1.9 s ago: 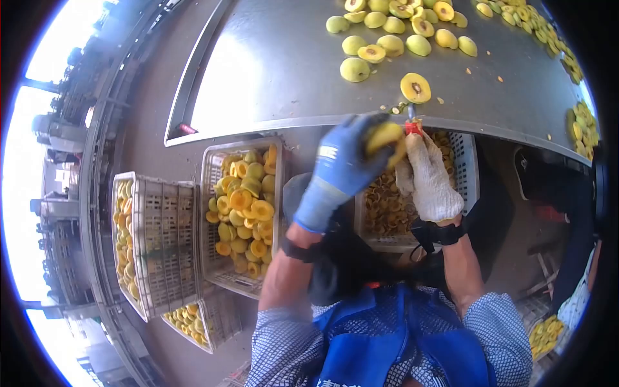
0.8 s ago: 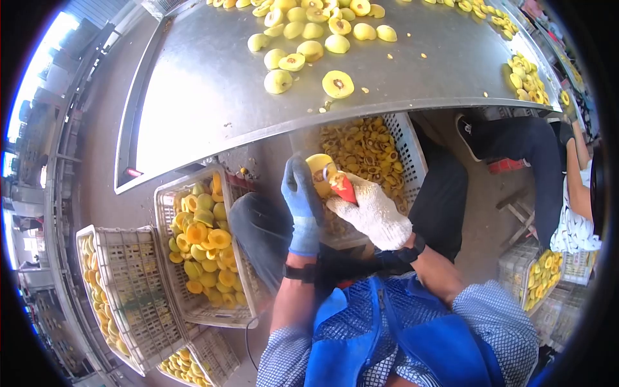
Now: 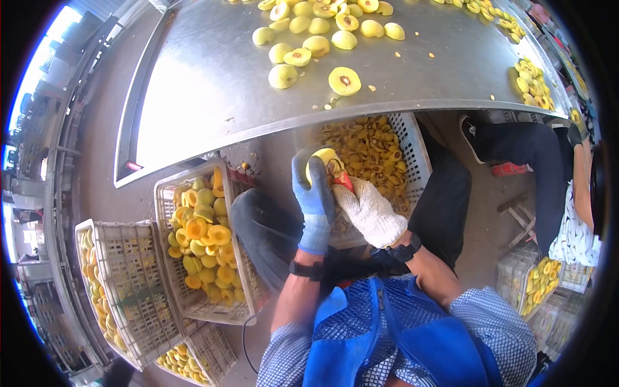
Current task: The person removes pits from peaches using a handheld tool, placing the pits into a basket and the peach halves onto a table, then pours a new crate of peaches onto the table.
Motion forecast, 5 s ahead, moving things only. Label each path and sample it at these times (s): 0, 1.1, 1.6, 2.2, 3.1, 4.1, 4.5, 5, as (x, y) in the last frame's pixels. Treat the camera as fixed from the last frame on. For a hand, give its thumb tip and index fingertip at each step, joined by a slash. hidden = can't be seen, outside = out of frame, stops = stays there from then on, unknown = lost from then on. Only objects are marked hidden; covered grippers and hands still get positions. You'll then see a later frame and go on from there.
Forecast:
yellow peach half: (325, 165) (341, 168) (227, 199) hidden hidden hidden hidden hidden
red-handled pitting tool: (341, 178) (342, 189) (363, 208) (379, 89) (398, 80) hidden hidden hidden
left hand: (312, 157)/(318, 148) (342, 153)/(345, 149) (225, 191)/(220, 185) (223, 258)/(214, 256) outside (132, 354)/(138, 358) (129, 355)/(138, 362) outside
right hand: (334, 188)/(338, 189) (348, 192)/(340, 217) (373, 212)/(372, 233) (365, 69)/(377, 63) (317, 120)/(316, 111) (111, 286)/(124, 275) (109, 296)/(123, 289) (113, 299)/(123, 293)

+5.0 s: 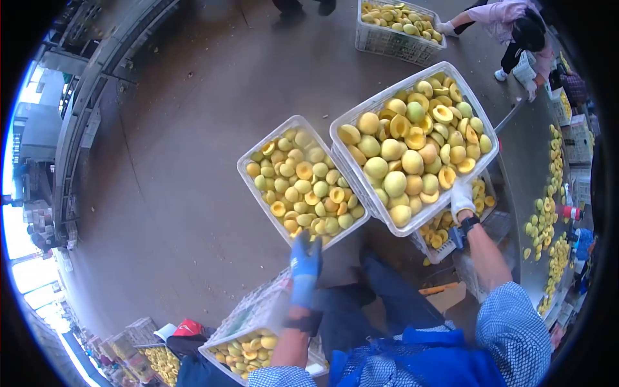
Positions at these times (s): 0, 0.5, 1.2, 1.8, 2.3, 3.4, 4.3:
white plastic crate of unpitted peach halves: (399, 29) (399, 29) (399, 29) (399, 29) (399, 29) (479, 45) (506, 34)
left hand: (322, 239)/(309, 231) (204, 256)/(203, 257) (206, 85)/(204, 92) outside outside (460, 2)/(456, 11) (507, 3)/(502, 9)
right hand: (455, 177)/(456, 183) (308, 118)/(315, 113) (327, 89)/(330, 93) (407, 36)/(404, 44) (467, 34)/(470, 38) (490, 24)/(490, 27) (528, 56)/(530, 60)

